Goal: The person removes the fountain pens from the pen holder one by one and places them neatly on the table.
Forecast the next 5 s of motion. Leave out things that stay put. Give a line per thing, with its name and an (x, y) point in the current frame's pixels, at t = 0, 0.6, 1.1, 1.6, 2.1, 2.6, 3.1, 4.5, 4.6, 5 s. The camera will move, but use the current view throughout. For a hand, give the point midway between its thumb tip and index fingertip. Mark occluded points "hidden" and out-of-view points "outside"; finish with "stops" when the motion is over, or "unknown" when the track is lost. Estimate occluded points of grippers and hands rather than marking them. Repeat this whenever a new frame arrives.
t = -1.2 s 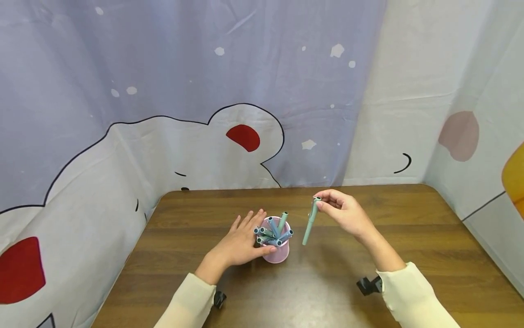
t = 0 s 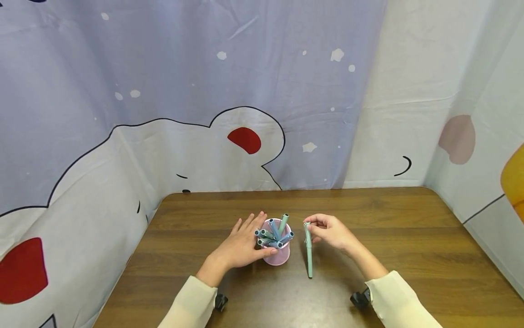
mint green fountain pen: (309, 250) (306, 251) (302, 254) (301, 257) (298, 255) (299, 257) (295, 256) stops
right hand: (302, 225) (302, 227) (297, 231) (296, 236) (293, 233) (290, 234) (290, 234) (283, 214) stops

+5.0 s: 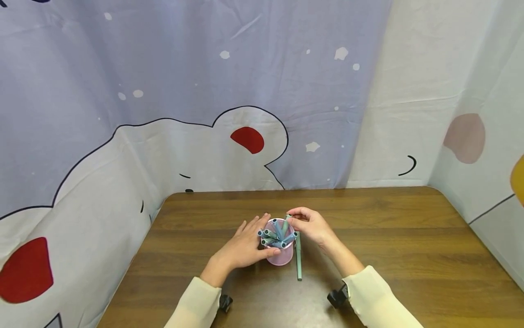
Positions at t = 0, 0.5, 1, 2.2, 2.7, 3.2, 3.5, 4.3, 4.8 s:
mint green fountain pen: (285, 227) (285, 227) (288, 221) (315, 213) (317, 227) (318, 238) (318, 243) (316, 254) (315, 256)
right hand: (284, 216) (284, 216) (288, 204) (317, 187) (314, 200) (313, 210) (313, 215) (308, 228) (307, 233)

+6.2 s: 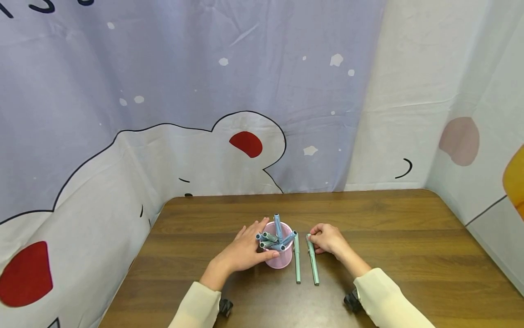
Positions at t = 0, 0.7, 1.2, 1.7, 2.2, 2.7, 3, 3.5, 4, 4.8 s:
right hand: (306, 236) (306, 232) (300, 228) (296, 229) (294, 230) (291, 232) (290, 232) (288, 233) (287, 229) (290, 221)

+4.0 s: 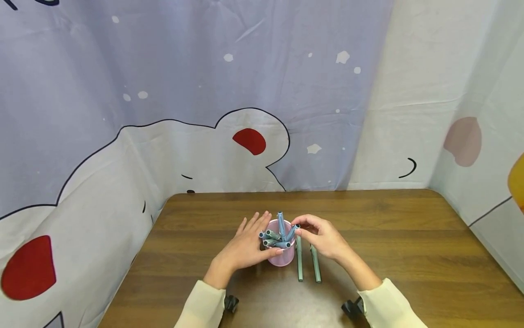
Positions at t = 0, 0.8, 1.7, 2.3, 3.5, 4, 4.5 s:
light blue fountain pen: (290, 236) (293, 233) (295, 231) (296, 230) (309, 230) (317, 238) (326, 244)
right hand: (291, 227) (294, 219) (298, 215) (298, 214) (311, 206) (316, 212) (322, 216)

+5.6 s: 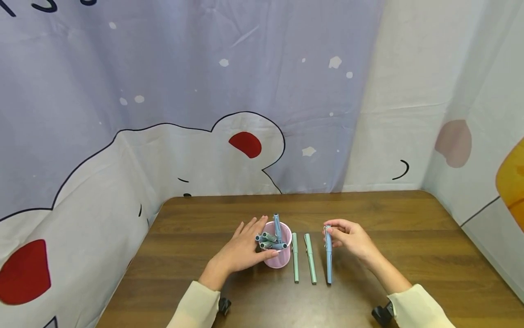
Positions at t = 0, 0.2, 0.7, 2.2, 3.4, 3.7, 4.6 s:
right hand: (321, 227) (321, 227) (318, 227) (316, 235) (315, 236) (316, 236) (314, 224)

